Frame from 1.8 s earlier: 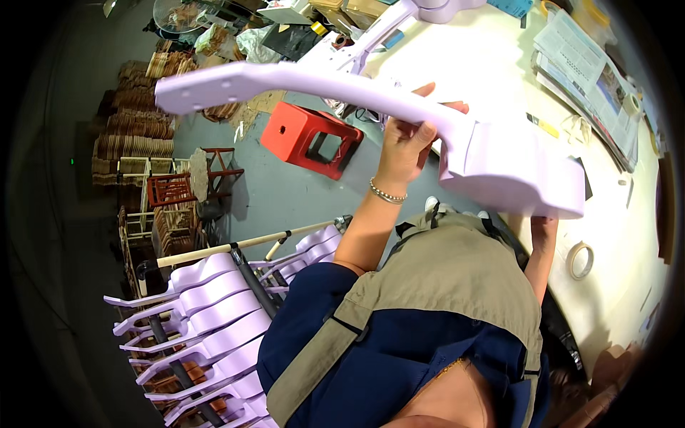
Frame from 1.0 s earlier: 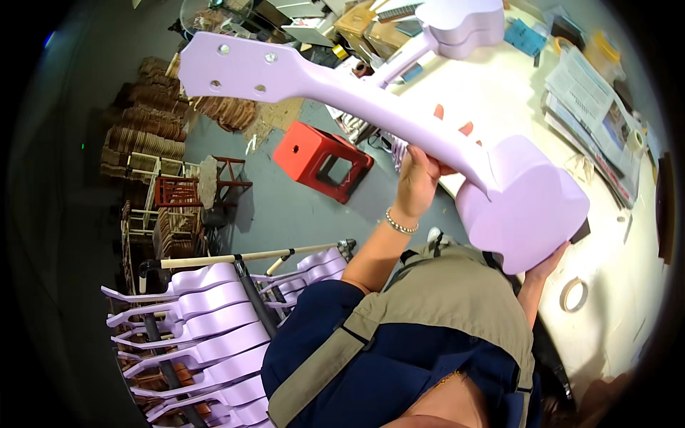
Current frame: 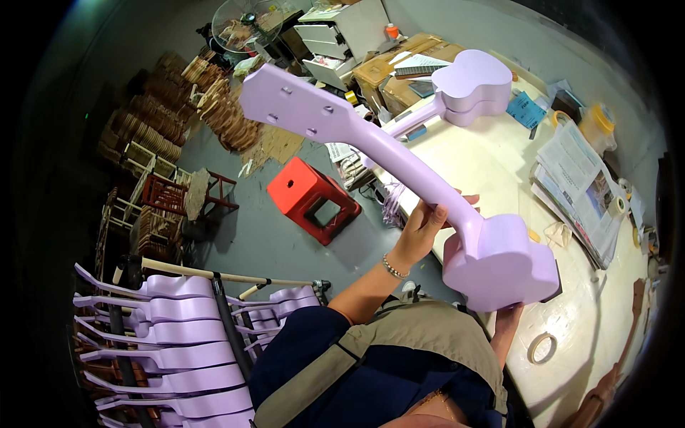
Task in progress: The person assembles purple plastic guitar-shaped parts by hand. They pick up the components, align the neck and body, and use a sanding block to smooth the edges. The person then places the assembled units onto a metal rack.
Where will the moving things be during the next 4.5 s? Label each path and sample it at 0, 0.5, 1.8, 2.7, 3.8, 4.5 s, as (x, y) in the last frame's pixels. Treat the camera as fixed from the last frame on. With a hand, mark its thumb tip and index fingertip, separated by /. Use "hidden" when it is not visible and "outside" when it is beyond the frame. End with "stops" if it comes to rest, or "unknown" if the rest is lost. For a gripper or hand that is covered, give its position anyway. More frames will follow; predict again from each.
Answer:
purple ukulele: (476, 238) (471, 242) (448, 212) (447, 236) (433, 216) (488, 208)
roll of masking tape: (542, 348) (542, 348) (542, 348) (542, 348) (542, 348) (564, 307)
left hand: (441, 206)/(461, 193) (442, 217)/(468, 206) (398, 173)/(415, 151) (417, 210)/(424, 184) (421, 199)/(426, 170) (497, 155)/(509, 143)

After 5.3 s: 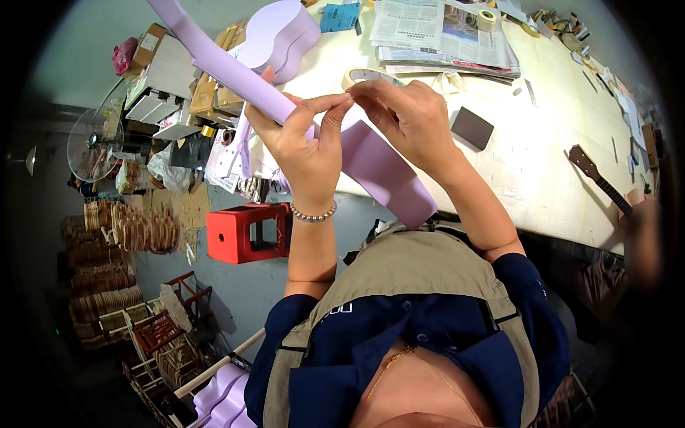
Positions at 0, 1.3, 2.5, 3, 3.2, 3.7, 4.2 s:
purple ukulele: (345, 139) (321, 146) (337, 166) (317, 149) (317, 148) (290, 171) (269, 169)
roll of masking tape: (369, 82) outside (462, 125) (502, 165) stops
left hand: (351, 103)/(342, 97) (313, 119)/(290, 84) (341, 140)/(313, 99) (323, 91)/(299, 80) (321, 88)/(299, 79) (273, 117)/(255, 112) (227, 199)/(236, 190)
right hand: (362, 101)/(362, 93) (289, 26)/(295, 21) (463, 127)/(467, 110) (491, 174)/(495, 159) (487, 174)/(496, 160) (466, 168)/(473, 151) (462, 172)/(465, 155)

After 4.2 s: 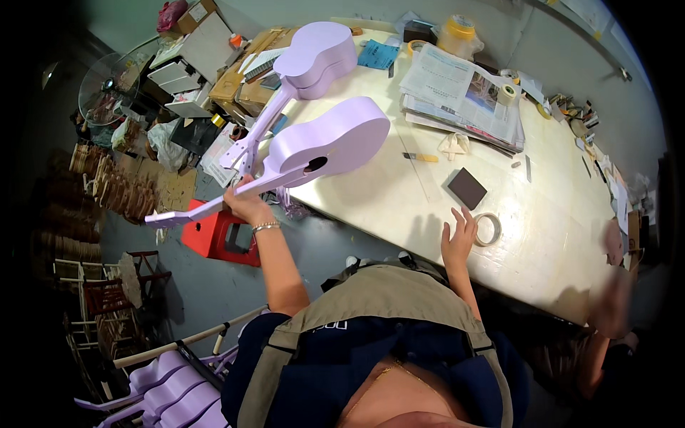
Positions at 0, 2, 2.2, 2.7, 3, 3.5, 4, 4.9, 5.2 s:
purple ukulele: (278, 173) (341, 110) stops
purple ukulele: hidden hidden hidden hidden hidden (304, 377) (301, 353) (322, 251) (304, 237)
left hand: (226, 189)/(236, 183) (310, 300)/(310, 291) (329, 375)/(331, 368) (319, 398)/(320, 401) (322, 393)/(318, 398) (320, 371)/(310, 376) outside (274, 268)/(261, 244) (252, 242)/(251, 224)
right hand: (448, 225)/(455, 211) (396, 241)/(392, 243) (364, 246)/(363, 247) (366, 331)/(366, 330) (373, 336)/(373, 335) (377, 334)/(378, 332) (376, 260)/(374, 245) (448, 208)/(423, 205) (453, 212)/(419, 208)

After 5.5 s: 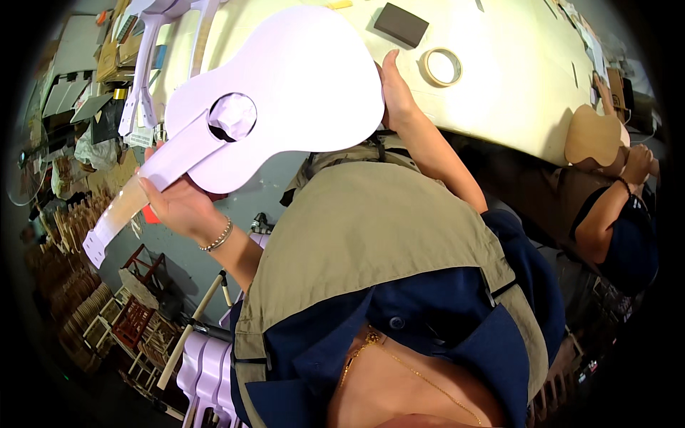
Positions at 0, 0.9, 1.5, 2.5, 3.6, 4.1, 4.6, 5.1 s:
purple ukulele: (193, 144) (197, 108) (203, 103) (178, 147) (200, 151) (201, 138) (256, 70) (188, 115)
left hand: (140, 181)/(147, 156) (133, 151)/(131, 119) (138, 139)/(93, 132) (143, 196)/(152, 161) (181, 155)/(187, 144) (152, 140)/(146, 129) (208, 64)/(190, 26) (149, 127)/(154, 109)
right hand: (396, 48)/(348, 58) (414, 48)/(370, 57) (367, 90)/(365, 61) (348, 101)/(360, 40) (356, 105)/(348, 28) (345, 96)/(361, 20) (332, 101)/(347, 16) (383, 54)/(364, 47)

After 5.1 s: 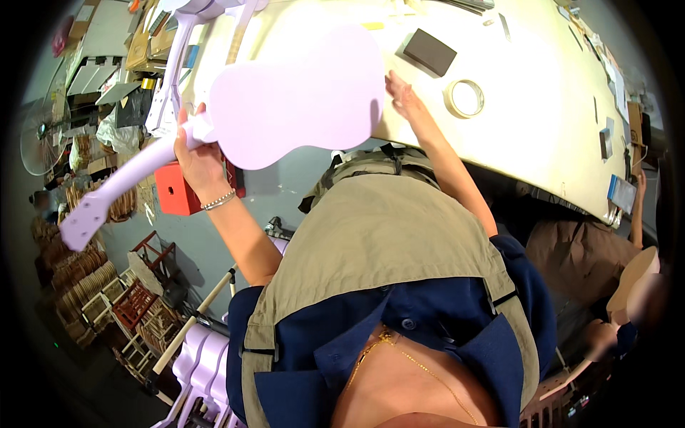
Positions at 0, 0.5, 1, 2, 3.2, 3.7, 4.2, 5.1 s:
purple ukulele: (217, 123) (217, 144) (257, 129) (296, 96) (253, 131) (189, 199) (195, 211) (278, 66)
left hand: (178, 131)/(184, 112) (188, 152)/(201, 136) (200, 139)/(209, 116) (194, 146)/(194, 106) (176, 229)/(169, 186) (157, 178)/(136, 164) (160, 184)/(143, 176) (120, 4)/outside
right hand: (409, 84)/(392, 72) (417, 86)/(380, 78) (428, 89)/(400, 83) (432, 83)/(407, 77) (396, 87)/(357, 104) (398, 81)/(358, 98) (388, 83)/(350, 102) (502, 24)/(504, 28)

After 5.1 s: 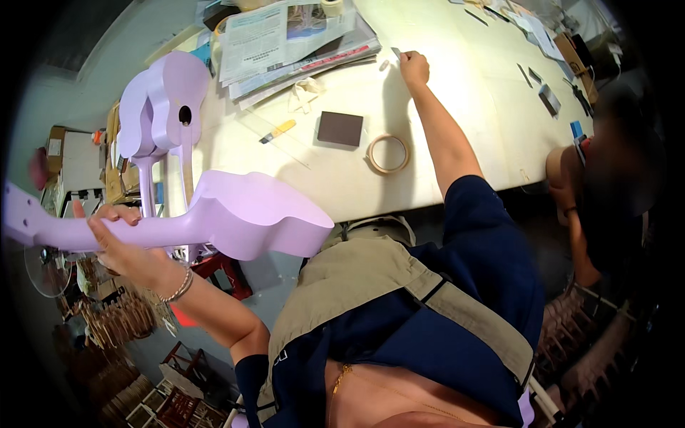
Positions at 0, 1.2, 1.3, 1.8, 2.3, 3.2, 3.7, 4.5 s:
purple ukulele: (209, 223) (185, 226) stops
small metal scraper blade: (397, 53) (32, 179) (32, 180) (32, 175) stops
left hand: (92, 216)/(83, 200) (127, 194)/(101, 191) (129, 192)/(103, 191) (132, 188)/(108, 188) (135, 186)/(105, 188) (131, 189)/(101, 189) (132, 188)/(105, 186) (131, 193)/(102, 191)

